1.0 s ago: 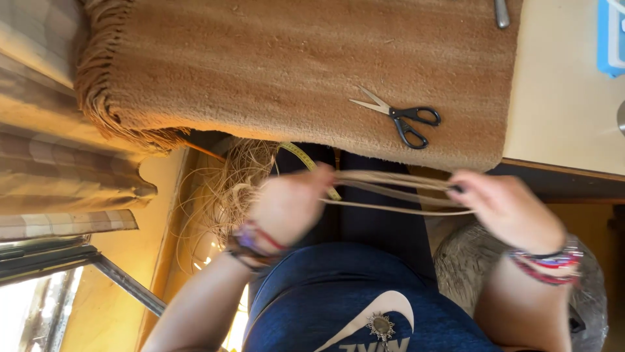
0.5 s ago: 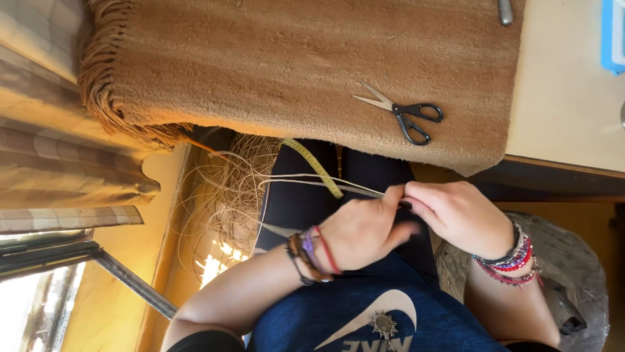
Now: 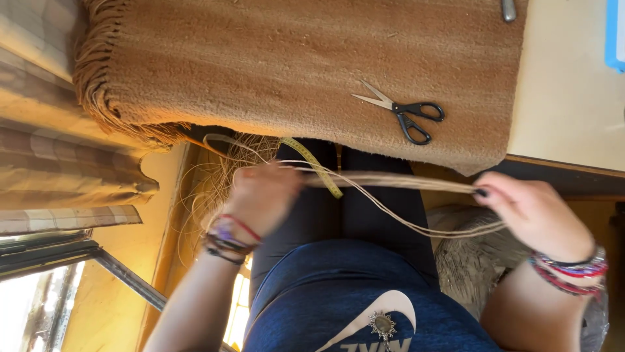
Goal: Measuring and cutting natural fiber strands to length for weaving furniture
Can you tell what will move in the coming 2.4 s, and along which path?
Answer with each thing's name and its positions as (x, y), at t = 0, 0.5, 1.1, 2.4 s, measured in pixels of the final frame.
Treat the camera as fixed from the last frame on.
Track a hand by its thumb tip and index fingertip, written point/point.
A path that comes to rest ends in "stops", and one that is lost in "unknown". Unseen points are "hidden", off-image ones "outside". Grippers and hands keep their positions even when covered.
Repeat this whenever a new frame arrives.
bundle of tan fiber strands: (386, 181) (400, 177) (399, 175) (398, 198)
left hand: (298, 191)/(298, 186) (305, 172)/(305, 172) (313, 178)/(318, 176) (367, 206)/(360, 204)
right hand: (479, 198)/(473, 196) (504, 202)/(493, 200) (481, 194)/(472, 191) (444, 204)/(437, 202)

